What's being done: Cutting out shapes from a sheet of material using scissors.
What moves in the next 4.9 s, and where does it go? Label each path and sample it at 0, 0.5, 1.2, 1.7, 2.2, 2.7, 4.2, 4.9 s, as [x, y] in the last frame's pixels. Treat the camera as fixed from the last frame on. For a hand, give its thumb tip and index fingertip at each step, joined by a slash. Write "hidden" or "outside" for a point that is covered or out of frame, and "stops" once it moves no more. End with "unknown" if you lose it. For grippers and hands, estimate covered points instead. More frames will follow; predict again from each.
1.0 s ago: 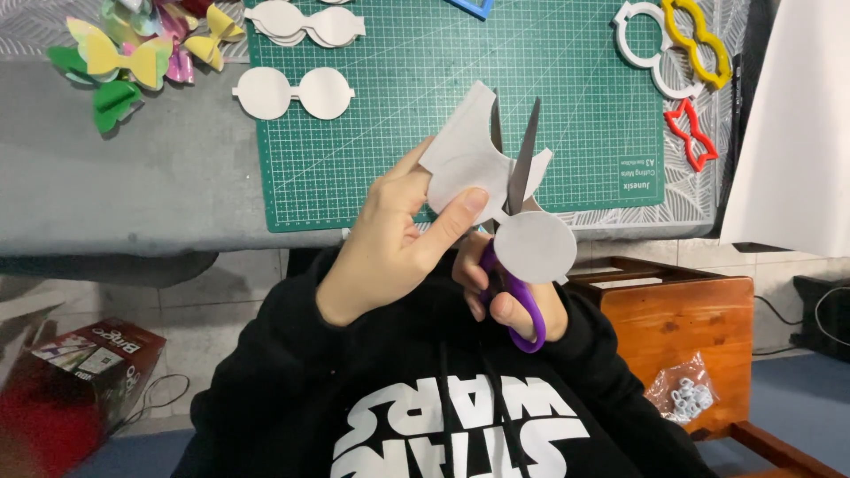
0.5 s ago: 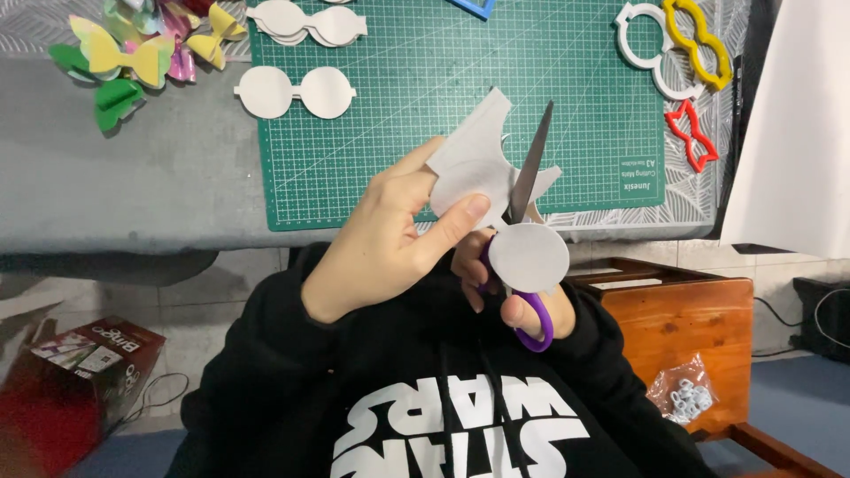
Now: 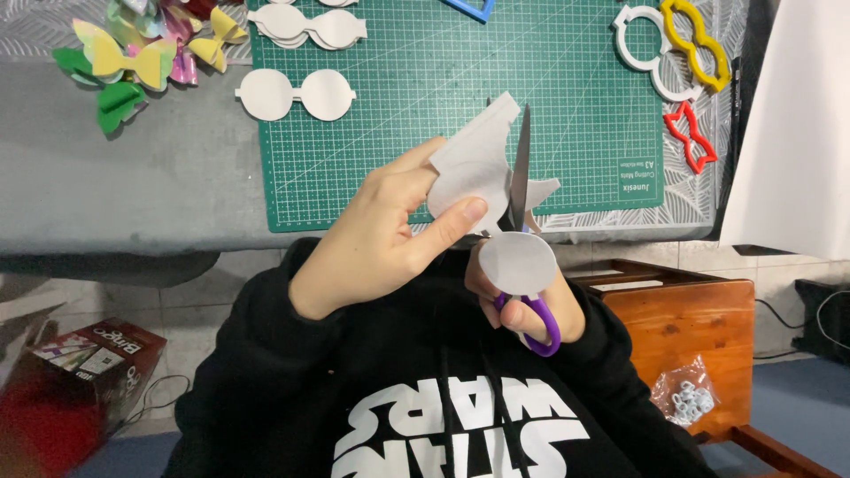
white sheet with bow shape: [483, 191] [493, 188] [484, 189] [484, 196] [483, 199] [484, 205] [479, 209] [476, 221]
left hand: [481, 211]/[471, 200] [489, 198]/[483, 206] [486, 198]/[475, 214] [489, 200]/[480, 202] [485, 202]/[478, 207] [489, 194]/[472, 203] [485, 191]/[476, 195] [488, 205]/[486, 198]
right hand: [513, 320]/[501, 298] [511, 311]/[473, 275] [504, 308]/[482, 284] [512, 312]/[490, 287] [509, 311]/[503, 293] [510, 312]/[486, 280] [503, 315]/[513, 280] [518, 319]/[520, 280]

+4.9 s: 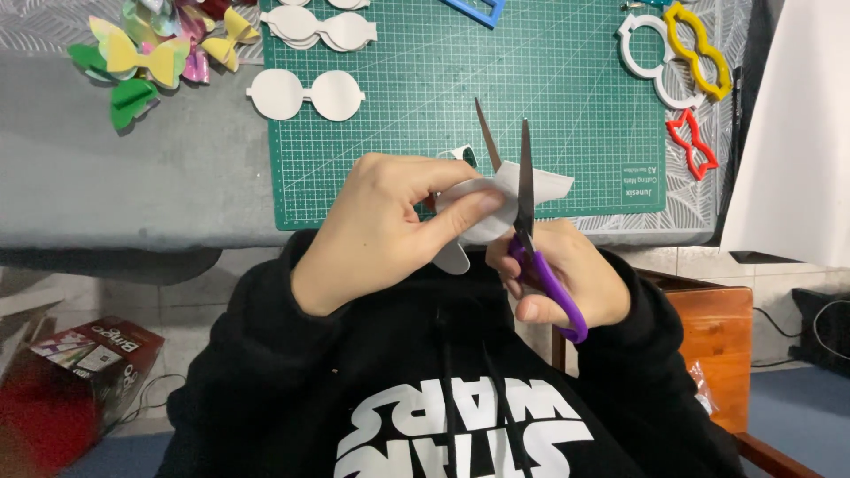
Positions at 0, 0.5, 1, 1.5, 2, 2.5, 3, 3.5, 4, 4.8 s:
purple-handled scissors: [523, 235] [532, 237] [530, 233] [535, 235] [534, 230] [513, 215] [514, 196] [514, 182] [513, 205] [522, 178]
white sheet with bow shape: [481, 219] [479, 226] [479, 231] [477, 236] [476, 234] [488, 234] [493, 235] [488, 229] [452, 216] [436, 166]
left hand: [494, 203]/[491, 196] [495, 205]/[486, 204] [488, 209]/[498, 201] [490, 216]/[492, 207] [486, 199]/[486, 191] [494, 193]/[493, 194] [495, 192]/[494, 195] [505, 196]/[498, 195] [484, 183]/[468, 188] [466, 145]/[442, 139]
right hand: [521, 318]/[523, 279] [527, 324]/[550, 280] [534, 319]/[546, 271] [542, 322]/[569, 276] [538, 314]/[568, 274] [504, 307]/[484, 268] [484, 299]/[469, 195] [481, 282]/[458, 232] [518, 290]/[513, 263] [509, 238]/[540, 233]

